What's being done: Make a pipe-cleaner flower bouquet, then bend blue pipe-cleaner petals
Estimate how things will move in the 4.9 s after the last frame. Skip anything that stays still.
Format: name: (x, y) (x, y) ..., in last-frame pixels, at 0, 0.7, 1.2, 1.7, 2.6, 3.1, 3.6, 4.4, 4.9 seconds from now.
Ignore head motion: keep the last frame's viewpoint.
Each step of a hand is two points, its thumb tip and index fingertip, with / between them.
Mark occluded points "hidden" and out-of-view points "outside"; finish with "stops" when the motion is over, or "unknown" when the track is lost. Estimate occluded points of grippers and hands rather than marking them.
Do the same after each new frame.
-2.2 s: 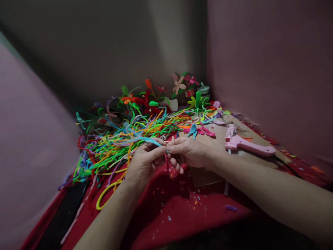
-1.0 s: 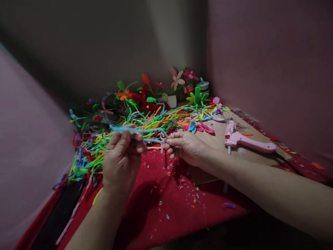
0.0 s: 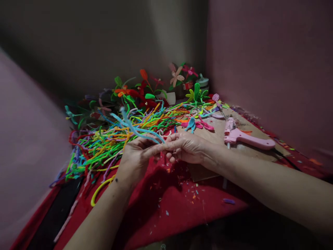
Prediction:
light blue pipe cleaner: (146, 135) (139, 140) (139, 144) (142, 142) (141, 142) (145, 140) (153, 144) (167, 142) (157, 148)
left hand: (165, 147)/(162, 144) (160, 141)/(159, 140) (162, 142)/(162, 141) (160, 140)/(157, 140) (161, 144)/(156, 152) (158, 142)/(153, 145) (160, 142)/(158, 144) (158, 151)/(161, 152) (157, 147)/(153, 148)
right hand: (163, 149)/(167, 147) (160, 146)/(161, 147) (166, 146)/(171, 154) (162, 146)/(160, 148) (160, 151)/(161, 155) (162, 155)/(165, 161) (161, 152)/(165, 157) (165, 154)/(167, 157) (164, 150)/(163, 157)

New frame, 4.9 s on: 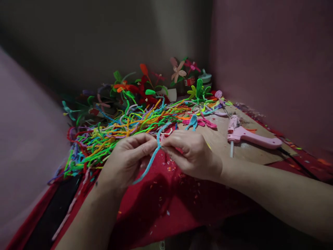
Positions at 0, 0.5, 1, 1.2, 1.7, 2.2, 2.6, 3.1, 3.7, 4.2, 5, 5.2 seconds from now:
light blue pipe cleaner: (158, 146) (158, 137) (154, 138) (154, 139) (156, 141) (162, 152) (162, 145) (164, 142) (164, 143) (166, 144) stops
left hand: (158, 145)/(155, 146) (160, 149)/(159, 153) (155, 140)/(155, 146) (157, 140)/(157, 148) (157, 144)/(153, 155) (160, 143)/(157, 153) (165, 146)/(163, 147) (169, 152)/(168, 155) (167, 153)/(168, 152) (169, 155)/(169, 152) (165, 150)/(162, 156) (168, 155)/(164, 161)
right hand: (165, 148)/(165, 155) (165, 153)/(164, 160) (163, 148)/(164, 156) (163, 150)/(163, 155) (162, 144)/(156, 140) (162, 151)/(162, 156) (163, 148)/(167, 150) (166, 146)/(168, 148) (169, 148)/(171, 148) (165, 147)/(168, 145) (167, 137)/(170, 139) (166, 137)/(170, 139)

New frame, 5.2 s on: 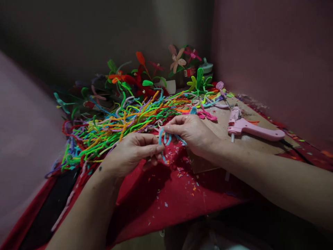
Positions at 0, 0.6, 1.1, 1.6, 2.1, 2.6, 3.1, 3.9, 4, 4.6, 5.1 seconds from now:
light blue pipe cleaner: (164, 138) (163, 136) (164, 135) (165, 136) (164, 139) (167, 136) (167, 132) (151, 122) (153, 121) (155, 126) (155, 129)
left hand: (165, 148)/(161, 154) (161, 139)/(160, 139) (166, 140)/(167, 147) (169, 142)/(164, 139) (168, 145)/(165, 143) (175, 146)/(174, 139) (169, 139)/(169, 138) (155, 133)/(152, 134) (156, 133)/(153, 135) (164, 136)/(157, 134) (166, 138)/(166, 136)
right hand: (163, 129)/(167, 131) (162, 128)/(166, 134) (161, 129)/(168, 134) (162, 132)/(166, 135) (161, 131)/(166, 135) (163, 124)/(172, 129) (164, 124)/(171, 128) (163, 126)/(167, 132) (163, 119)/(168, 125) (161, 129)/(166, 137) (158, 132)/(162, 135)

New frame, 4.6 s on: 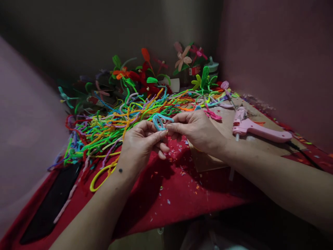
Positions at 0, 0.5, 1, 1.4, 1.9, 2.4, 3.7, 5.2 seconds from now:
light blue pipe cleaner: (160, 122) (160, 126) (172, 138) (172, 139) (173, 138) (162, 127) (164, 131) (168, 142)
left hand: (169, 133)/(162, 131) (171, 136)/(170, 133) (176, 142)/(176, 144) (170, 143)/(168, 147) (162, 135)/(163, 132) (172, 139)/(169, 138) (164, 134)/(165, 131) (162, 134)/(163, 135)
right hand: (167, 126)/(171, 134) (164, 128)/(167, 132) (166, 126)/(169, 129) (167, 124)/(171, 128) (164, 126)/(168, 130) (164, 130)/(166, 136) (165, 139)/(167, 147) (166, 143)/(169, 146)

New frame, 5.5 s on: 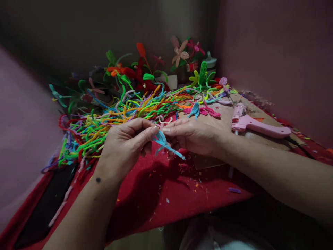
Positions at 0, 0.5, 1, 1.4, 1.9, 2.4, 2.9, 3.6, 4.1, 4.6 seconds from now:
light blue pipe cleaner: (163, 141) (161, 140) (163, 140) (163, 142) (164, 130) (169, 127) (171, 115) (167, 120) (167, 123) (169, 129)
left hand: (159, 130)/(158, 135) (159, 131)/(161, 134) (159, 132)/(162, 133) (160, 134)/(161, 137) (163, 134)/(161, 137) (157, 137)/(155, 140) (167, 129)/(164, 128) (170, 126)/(169, 133) (171, 129)/(168, 136) (174, 133)/(170, 140)
right hand: (161, 135)/(166, 140) (160, 141)/(167, 147) (165, 143)/(171, 147) (161, 148)/(170, 151) (161, 138)/(173, 141) (163, 129)/(177, 137) (165, 116)/(173, 121) (168, 122)/(170, 124) (169, 126)/(171, 123) (168, 121)/(169, 122)

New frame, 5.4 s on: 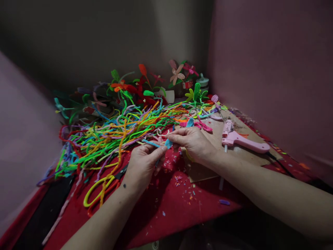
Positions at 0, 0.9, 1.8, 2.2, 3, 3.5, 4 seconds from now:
light blue pipe cleaner: (166, 144) (168, 142) (170, 141) (171, 142) (171, 140) (171, 144) (173, 137)
left hand: (169, 147)/(165, 155) (169, 149)/(166, 156) (168, 148)/(166, 146) (166, 153)/(169, 149) (160, 150)/(166, 145) (170, 156)/(168, 169) (163, 153)/(165, 152)
right hand: (167, 137)/(170, 143) (167, 141)/(170, 146) (169, 148)/(171, 151) (169, 148)/(174, 150) (170, 147)/(177, 147) (170, 150)/(171, 156) (168, 146)/(174, 148)

